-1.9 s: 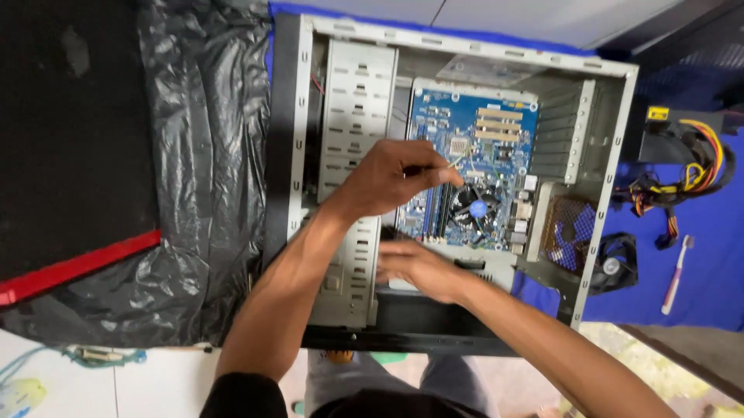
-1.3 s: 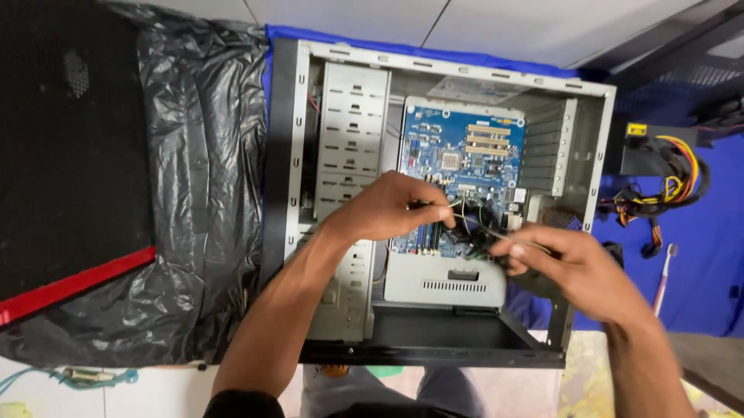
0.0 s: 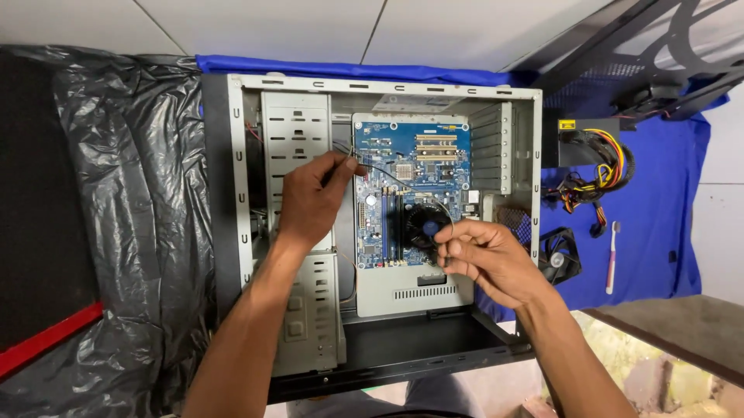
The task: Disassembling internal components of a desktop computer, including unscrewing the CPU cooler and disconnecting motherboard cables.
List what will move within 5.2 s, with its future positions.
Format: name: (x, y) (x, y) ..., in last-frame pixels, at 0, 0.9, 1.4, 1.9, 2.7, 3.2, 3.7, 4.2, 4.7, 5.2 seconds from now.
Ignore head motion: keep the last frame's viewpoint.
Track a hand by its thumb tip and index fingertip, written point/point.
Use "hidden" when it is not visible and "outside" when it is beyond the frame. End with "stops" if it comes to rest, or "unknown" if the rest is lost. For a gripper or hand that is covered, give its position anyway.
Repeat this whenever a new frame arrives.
bundle of thin front-panel connector wires: (386, 176) (333, 171) (340, 170) (342, 169) (355, 126) (367, 157) (367, 206) (355, 190) (346, 167) (349, 171)
left hand: (349, 161)/(364, 173) (304, 140)/(318, 136) (298, 138)/(315, 138) (304, 140)/(319, 138) (315, 141)/(329, 139) (357, 177)/(360, 186) (353, 193)/(357, 209) (355, 187)/(335, 207) (329, 172)/(336, 178) (324, 175)/(324, 127)
right hand: (451, 247)/(440, 238) (360, 163)/(359, 155) (359, 163)/(369, 152) (360, 161)/(373, 153) (418, 141)/(409, 125) (398, 175)/(398, 160) (390, 230)/(376, 217) (374, 208)/(372, 199) (360, 164)/(360, 162) (367, 167)/(368, 163)

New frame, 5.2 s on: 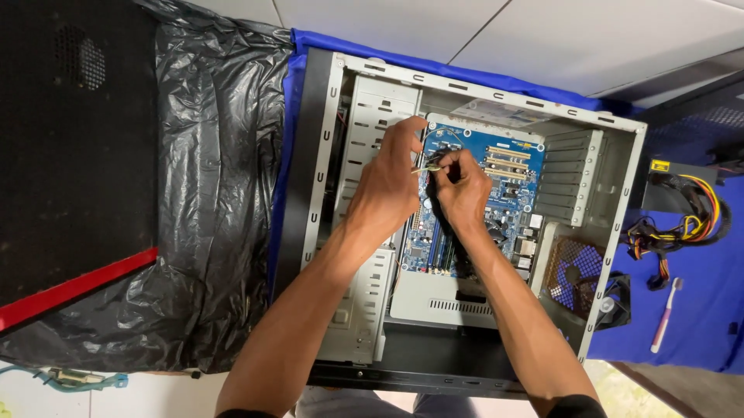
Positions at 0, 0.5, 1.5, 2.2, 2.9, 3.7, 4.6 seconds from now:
bundle of thin front-panel connector wires: (425, 170) (425, 170) (422, 185) (434, 186) (430, 180) (427, 169) (429, 172)
left hand: (408, 169)/(422, 121) (408, 168)/(423, 120) (418, 172)/(430, 126) (424, 179)/(434, 177) (408, 250)/(431, 197) (416, 255)/(428, 210) (424, 247)/(433, 204)
right hand: (436, 168)/(441, 165) (432, 164)/(441, 165) (418, 232)/(416, 215) (445, 169)/(446, 164) (436, 166)/(436, 166) (428, 164)/(437, 165) (453, 188)/(448, 178)

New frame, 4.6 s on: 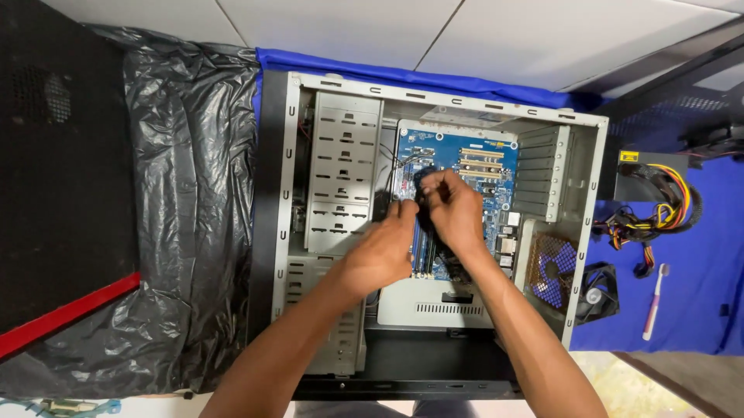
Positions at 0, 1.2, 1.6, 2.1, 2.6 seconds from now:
left hand: (402, 255)/(409, 211) (401, 231)/(394, 192) (401, 236)/(395, 197) stops
right hand: (428, 193)/(423, 184) (406, 174)/(412, 168) (407, 171)/(416, 172) (401, 172)/(416, 184) (398, 173)/(413, 185)

